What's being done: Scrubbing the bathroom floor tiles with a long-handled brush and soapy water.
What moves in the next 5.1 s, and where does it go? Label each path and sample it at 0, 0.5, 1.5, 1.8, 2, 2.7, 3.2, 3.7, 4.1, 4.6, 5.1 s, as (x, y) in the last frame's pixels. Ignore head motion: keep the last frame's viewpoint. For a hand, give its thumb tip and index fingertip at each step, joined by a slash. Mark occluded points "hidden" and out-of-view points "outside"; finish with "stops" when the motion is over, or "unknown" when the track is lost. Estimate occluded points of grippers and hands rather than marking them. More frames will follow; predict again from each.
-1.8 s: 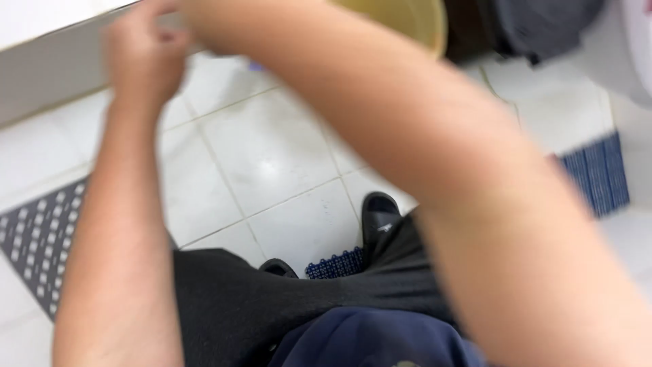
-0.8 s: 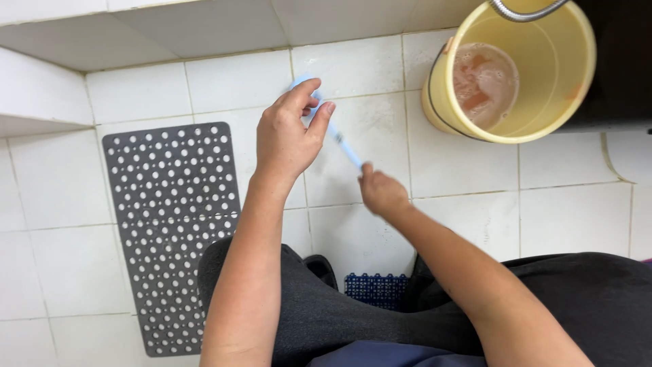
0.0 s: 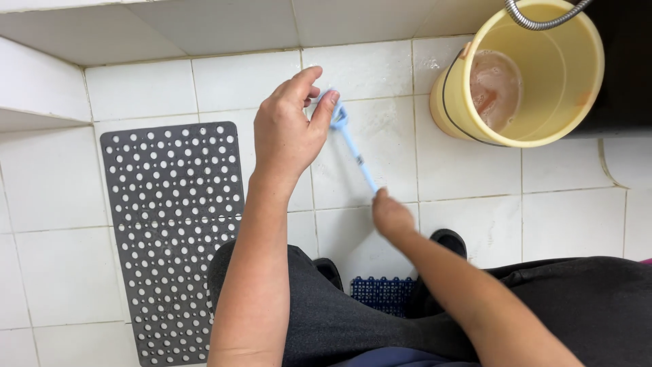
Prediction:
light blue long-handled scrub brush: (358, 156) (388, 171) (376, 145) (330, 174) (355, 132) (343, 147) (346, 105) (353, 116) (358, 129) (343, 154) (347, 164)
left hand: (334, 93)/(316, 70) (343, 95)/(327, 73) (325, 88)/(308, 66) (325, 90)/(308, 71) (322, 90)/(305, 70) (326, 89)/(311, 70) (343, 98)/(328, 79) (342, 101)/(327, 87) (348, 102)/(332, 85) (315, 89)/(296, 73) (317, 90)/(298, 73)
right hand: (385, 195)/(392, 193) (387, 214)/(398, 219) (401, 176)/(415, 181) (361, 195)/(372, 197) (375, 164)/(385, 169) (362, 171)/(374, 174) (367, 147)/(380, 152) (367, 159)/(382, 163) (365, 159)/(377, 163) (368, 182)/(379, 183) (373, 191)/(384, 194)

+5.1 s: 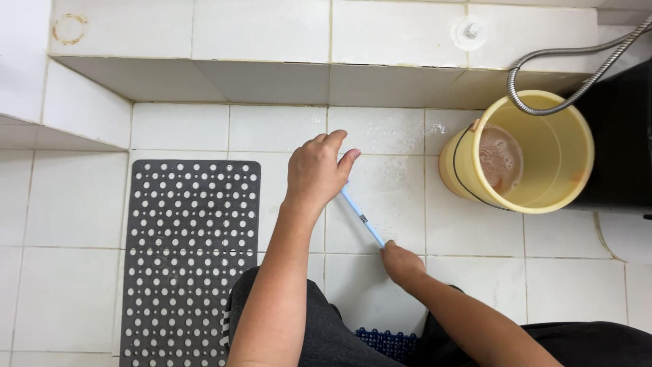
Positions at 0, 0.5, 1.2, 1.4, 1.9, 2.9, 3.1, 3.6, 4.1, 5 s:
light blue long-handled scrub brush: (361, 215) (349, 212) (369, 190) (397, 185) (594, 202) (569, 236) (457, 198) (407, 214) (399, 172) (371, 171)
left hand: (358, 152)/(343, 137) (360, 153)/(344, 138) (367, 156)/(353, 140) (372, 157)/(359, 142) (374, 159)/(362, 145) (379, 157)/(367, 142) (382, 157)/(369, 142) (382, 156)/(368, 140) (386, 165)/(375, 149) (377, 162)/(362, 154)
right hand: (382, 243)/(392, 247) (362, 241)/(374, 248) (387, 222)/(399, 229) (408, 217)/(420, 227) (637, 275)/(636, 275) (596, 297)/(556, 293) (461, 251)/(456, 255) (397, 242)/(392, 252) (390, 205)/(384, 220) (370, 199)/(373, 215)

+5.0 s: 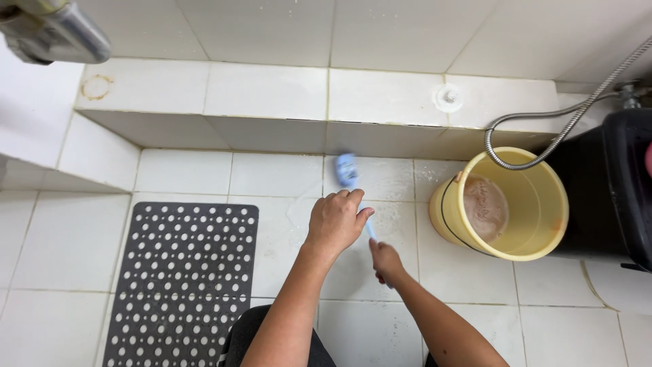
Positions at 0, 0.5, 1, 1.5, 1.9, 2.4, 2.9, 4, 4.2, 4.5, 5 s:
light blue long-handled scrub brush: (366, 217) (390, 219) (343, 252) (344, 253) (346, 239) (340, 243) (345, 260) (335, 225) (336, 227) (336, 229) (327, 238)
left hand: (371, 210)/(357, 203) (367, 208)/(353, 200) (370, 212)/(355, 204) (368, 214)/(353, 208) (360, 209)/(346, 203) (357, 209)/(343, 202) (357, 209)/(342, 204) (331, 222)/(329, 233) (331, 223)/(328, 234) (328, 223)/(328, 234) (325, 222)/(325, 233)
right hand: (366, 244)/(369, 260) (385, 250)/(386, 270) (353, 266)/(359, 283) (358, 271)/(366, 285) (358, 260)/(367, 276) (351, 262)/(360, 278) (356, 278)/(366, 294) (336, 254)/(332, 267) (335, 259)/(333, 272) (334, 259)/(331, 271) (332, 270)/(328, 281)

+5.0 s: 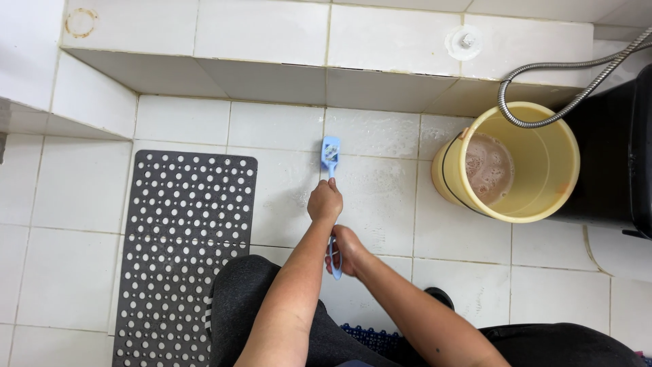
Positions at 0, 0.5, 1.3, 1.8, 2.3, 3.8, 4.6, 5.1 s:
light blue long-handled scrub brush: (332, 196) (338, 189) (345, 191) (331, 199) (345, 169) (387, 193) (345, 191) (350, 206)
left hand: (332, 180)/(331, 191) (336, 180)/(335, 191) (366, 219)/(368, 204) (365, 218)/(367, 201) (360, 207)/(365, 188) (370, 215)/(358, 199) (370, 210)/(358, 196) (370, 207)/(357, 193)
right hand: (334, 226)/(329, 237) (340, 215)/(336, 230) (385, 233)/(379, 208) (362, 233)/(363, 220) (359, 218)/(360, 213) (382, 235)/(386, 239) (366, 231)/(371, 229) (366, 236)/(374, 239)

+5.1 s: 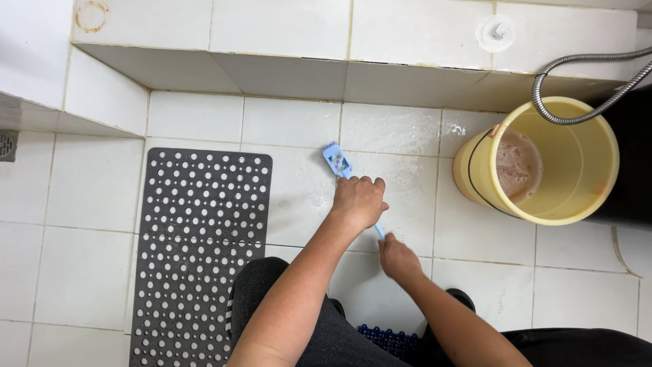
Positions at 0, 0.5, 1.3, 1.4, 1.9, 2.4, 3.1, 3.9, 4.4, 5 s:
light blue long-handled scrub brush: (364, 202) (389, 158) (311, 191) (304, 195) (334, 200) (385, 176) (393, 205) (355, 224) (350, 196) (407, 186)
left hand: (389, 206)/(375, 190) (389, 202)/(374, 186) (387, 196)/(372, 181) (389, 196)/(374, 182) (389, 203)/(375, 187) (394, 207)/(381, 190) (405, 212)/(389, 194) (417, 244)/(407, 218) (390, 235)/(383, 225) (351, 173)/(339, 176)
right hand: (380, 233)/(388, 236) (407, 191)/(416, 193) (378, 216)/(383, 217) (376, 220)/(378, 219) (372, 237)/(379, 231) (398, 219)/(407, 225) (384, 243)/(385, 258) (352, 266)/(354, 275) (391, 225)/(397, 225) (428, 210)/(442, 220)

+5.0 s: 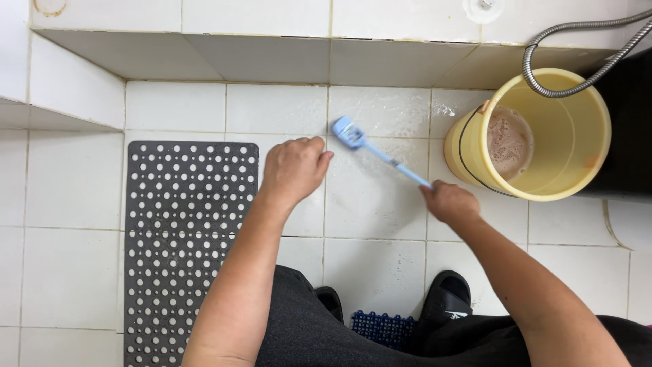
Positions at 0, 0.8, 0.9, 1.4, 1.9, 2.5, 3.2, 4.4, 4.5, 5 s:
light blue long-handled scrub brush: (394, 163) (360, 180) (368, 147) (361, 142) (362, 155) (399, 186) (373, 201) (405, 160) (419, 162) (399, 211)
left hand: (331, 151)/(319, 156) (334, 133)/(315, 142) (339, 134)/(321, 140) (341, 135)/(323, 140) (342, 137)/(322, 141) (350, 142)/(330, 147) (368, 149)/(351, 147) stops
right hand: (417, 186)/(431, 195) (386, 197)/(402, 206) (391, 179)/(404, 189) (379, 178)/(393, 189) (380, 190)/(392, 202) (413, 216)/(423, 230) (368, 235)/(367, 252) (384, 192)/(374, 200) (393, 193)/(382, 201) (375, 242)/(368, 251)

